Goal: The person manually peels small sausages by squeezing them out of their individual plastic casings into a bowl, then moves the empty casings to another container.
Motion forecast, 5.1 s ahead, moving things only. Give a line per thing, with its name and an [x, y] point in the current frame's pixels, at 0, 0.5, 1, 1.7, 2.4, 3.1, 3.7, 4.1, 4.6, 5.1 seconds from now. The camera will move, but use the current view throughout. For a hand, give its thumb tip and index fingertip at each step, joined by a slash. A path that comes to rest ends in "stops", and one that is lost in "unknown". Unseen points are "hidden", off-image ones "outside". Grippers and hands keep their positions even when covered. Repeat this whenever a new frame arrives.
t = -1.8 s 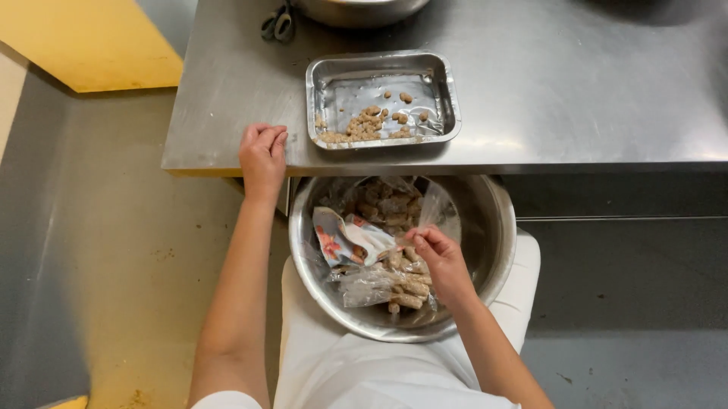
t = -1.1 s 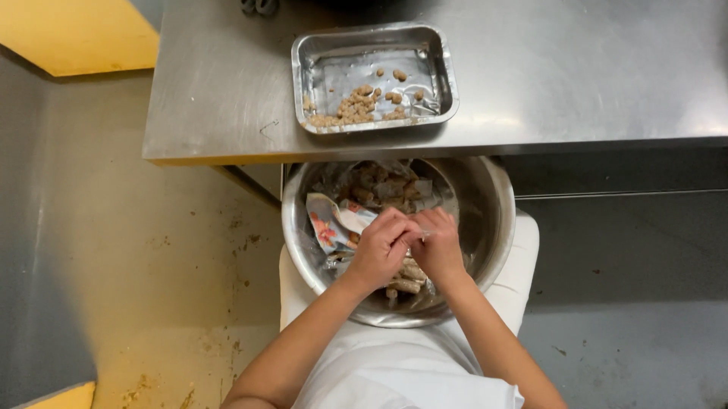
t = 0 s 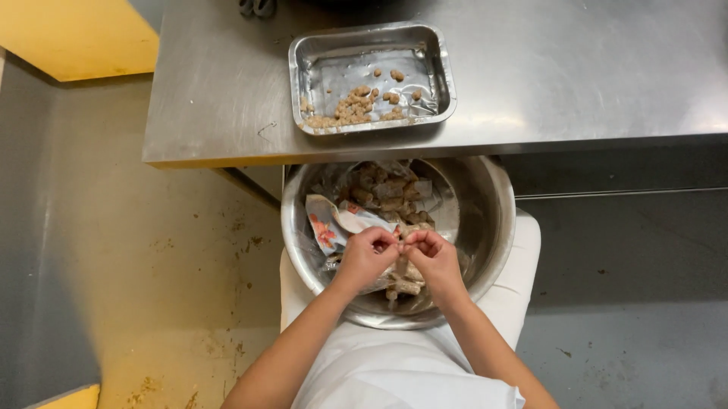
patterned light-blue cloth: [337, 223] [337, 223] [362, 221] [343, 215] stops
small needle with thread: [266, 130] [266, 130] [266, 130] [266, 130] [266, 130] [266, 130] [259, 147] [405, 218] [311, 133] [237, 149]
small sausage in clear plastic casing: hidden hidden hidden [403, 211] [438, 212] [410, 230] [408, 229] [408, 225] [405, 231] [412, 233]
left hand: [399, 250]/[397, 245] [403, 241]/[404, 239] [401, 243]/[395, 216] [410, 259]/[398, 206] [436, 212]/[430, 217] [415, 205]/[422, 222] [263, 161]/[264, 146] [407, 228]/[401, 231] [296, 139]/[310, 134] [415, 227]/[414, 234]
right hand: [402, 248]/[403, 238] [403, 250]/[397, 246] [405, 239]/[398, 246] [415, 210]/[403, 200] [452, 188]/[439, 179] [412, 237]/[402, 248] [412, 236]/[409, 236] [412, 216]/[410, 215] [415, 221]/[410, 222] [407, 229]/[413, 231]

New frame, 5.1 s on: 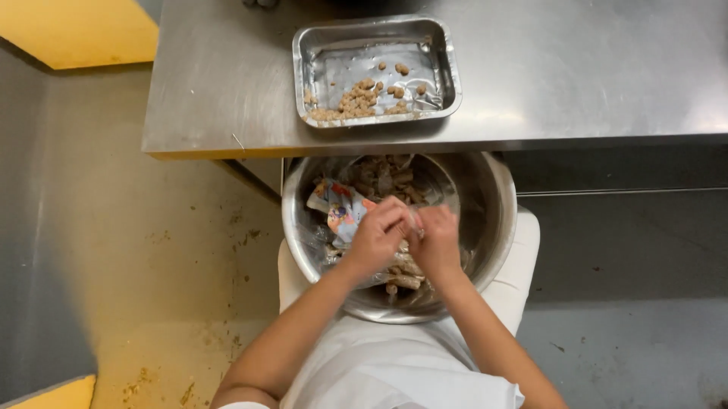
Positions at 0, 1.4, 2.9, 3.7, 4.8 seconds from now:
patterned light-blue cloth: [340, 209] [340, 209] [340, 209] [377, 206] hidden
small sausage in clear plastic casing: [414, 227] [407, 237] [408, 247] [401, 240] hidden
left hand: [418, 221]/[417, 228] [407, 248]/[406, 242] [405, 246]/[410, 243] [406, 238]/[400, 228] [418, 210]/[414, 173]
right hand: [408, 223]/[415, 225] [413, 238]/[409, 233] [408, 246]/[408, 247] [402, 236]/[394, 239] [429, 188]/[417, 192]

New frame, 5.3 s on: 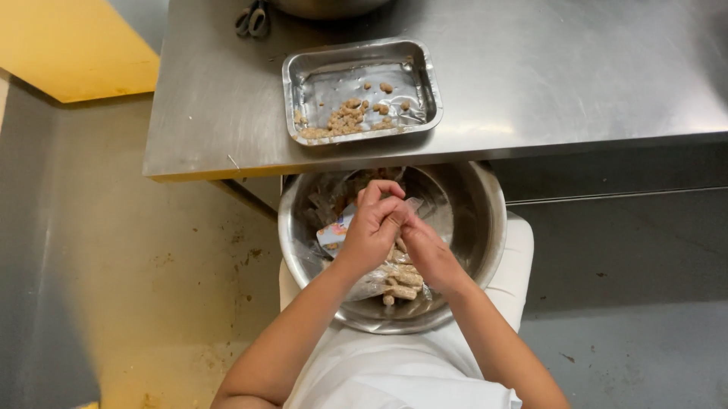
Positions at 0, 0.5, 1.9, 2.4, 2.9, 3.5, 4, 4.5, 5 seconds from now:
patterned light-blue cloth: [336, 233] [336, 233] [336, 233] [336, 233] [336, 233] [336, 233] [336, 233] [364, 216] [375, 232]
small needle with thread: [233, 161] [230, 156] [400, 232] [285, 143] stops
small sausage in clear plastic casing: [406, 222] [386, 234] [392, 238] [403, 230] [399, 242] [396, 249] [404, 271] [400, 277] [382, 268]
left hand: [406, 208]/[411, 224] [252, 173]/[236, 163] [390, 233]/[397, 230] [332, 179]/[331, 163] [385, 222]/[395, 234] [391, 252]/[393, 250] [393, 269]/[396, 260] [374, 236]/[370, 228] [373, 243]/[377, 244]
right hand: [400, 226]/[380, 225] [392, 243]/[382, 254] [400, 223]/[397, 227] [400, 233]/[395, 242] [408, 222]/[405, 230] [399, 252]/[396, 249] [399, 271]/[398, 268] [397, 256]/[391, 255] [379, 269]/[377, 270]

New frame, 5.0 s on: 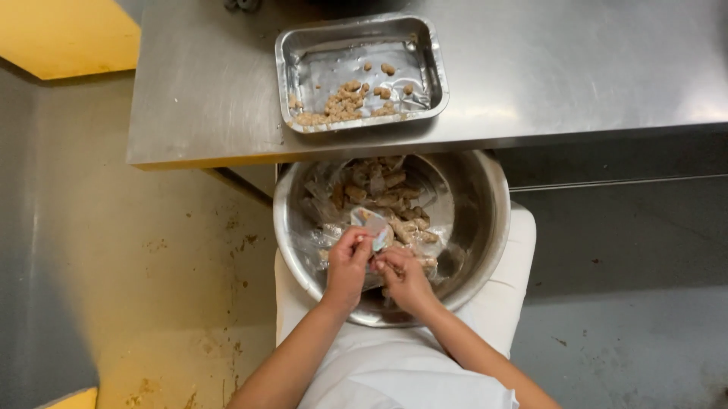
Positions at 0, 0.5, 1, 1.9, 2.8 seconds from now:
patterned light-blue cloth: [371, 227] [331, 219] stops
small needle with thread: [276, 133] [276, 133] [276, 133] [308, 164] [400, 222]
small sausage in clear plastic casing: hidden hidden [409, 218] [384, 234] [402, 231]
left hand: [368, 237]/[372, 238] [367, 256]/[375, 242] [404, 235]/[402, 216] [315, 168]/[314, 169] [401, 223]/[406, 221]
right hand: [375, 262]/[372, 264] [402, 217]/[398, 203] [414, 209]/[414, 206] [398, 241]/[392, 252] [407, 213]/[403, 211]

